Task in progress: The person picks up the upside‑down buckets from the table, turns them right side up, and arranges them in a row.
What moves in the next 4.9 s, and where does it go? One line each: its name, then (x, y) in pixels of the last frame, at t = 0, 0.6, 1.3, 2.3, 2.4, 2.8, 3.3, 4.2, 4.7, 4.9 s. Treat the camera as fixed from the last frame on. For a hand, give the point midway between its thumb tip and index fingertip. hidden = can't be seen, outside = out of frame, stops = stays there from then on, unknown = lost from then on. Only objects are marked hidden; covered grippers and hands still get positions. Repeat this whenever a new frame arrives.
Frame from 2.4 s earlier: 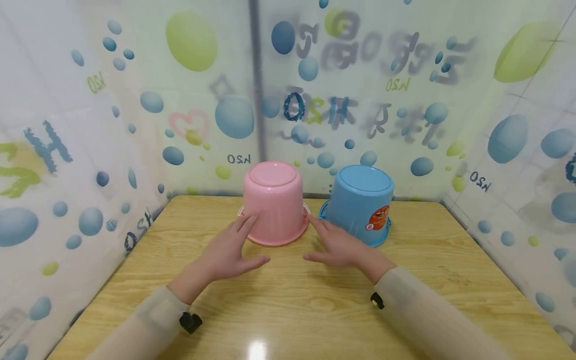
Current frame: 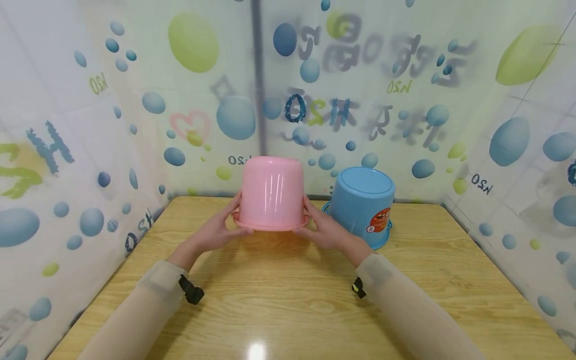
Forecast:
left hand: (242, 210) (241, 205) (239, 200) (235, 195) (234, 196) (231, 200) (231, 193) (232, 188) (231, 185) (230, 184)
right hand: (294, 210) (297, 203) (300, 197) (305, 195) (305, 196) (304, 199) (306, 192) (302, 182) (298, 177) (297, 175)

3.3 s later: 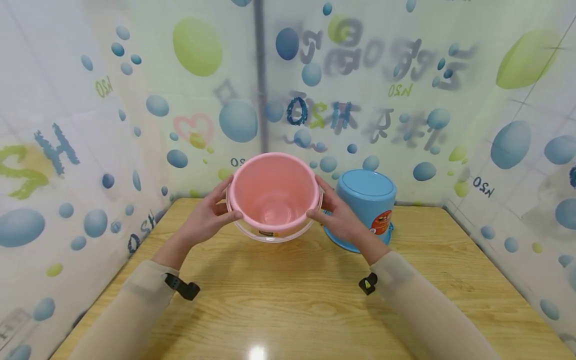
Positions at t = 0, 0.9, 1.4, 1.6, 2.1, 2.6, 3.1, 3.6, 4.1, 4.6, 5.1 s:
left hand: (234, 195) (234, 190) (233, 186) (232, 185) (230, 184) (229, 183) (221, 179) (252, 185) (307, 223) (334, 236) (333, 222)
right hand: (307, 194) (303, 184) (299, 179) (298, 177) (297, 176) (296, 174) (301, 174) (309, 188) (339, 217) (382, 231) (386, 227)

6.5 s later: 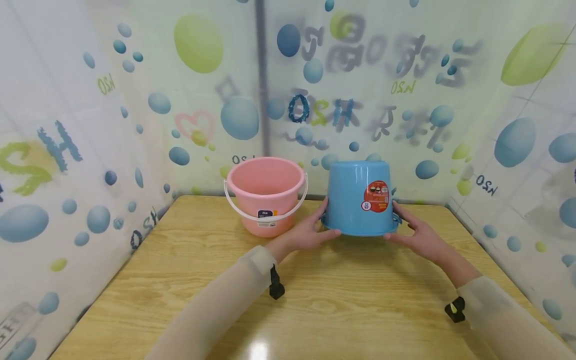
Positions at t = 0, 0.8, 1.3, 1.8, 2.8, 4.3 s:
left hand: (329, 213) (327, 199) (322, 192) (320, 191) (321, 191) (328, 181)
right hand: (385, 217) (395, 201) (401, 197) (399, 199) (395, 196) (397, 190)

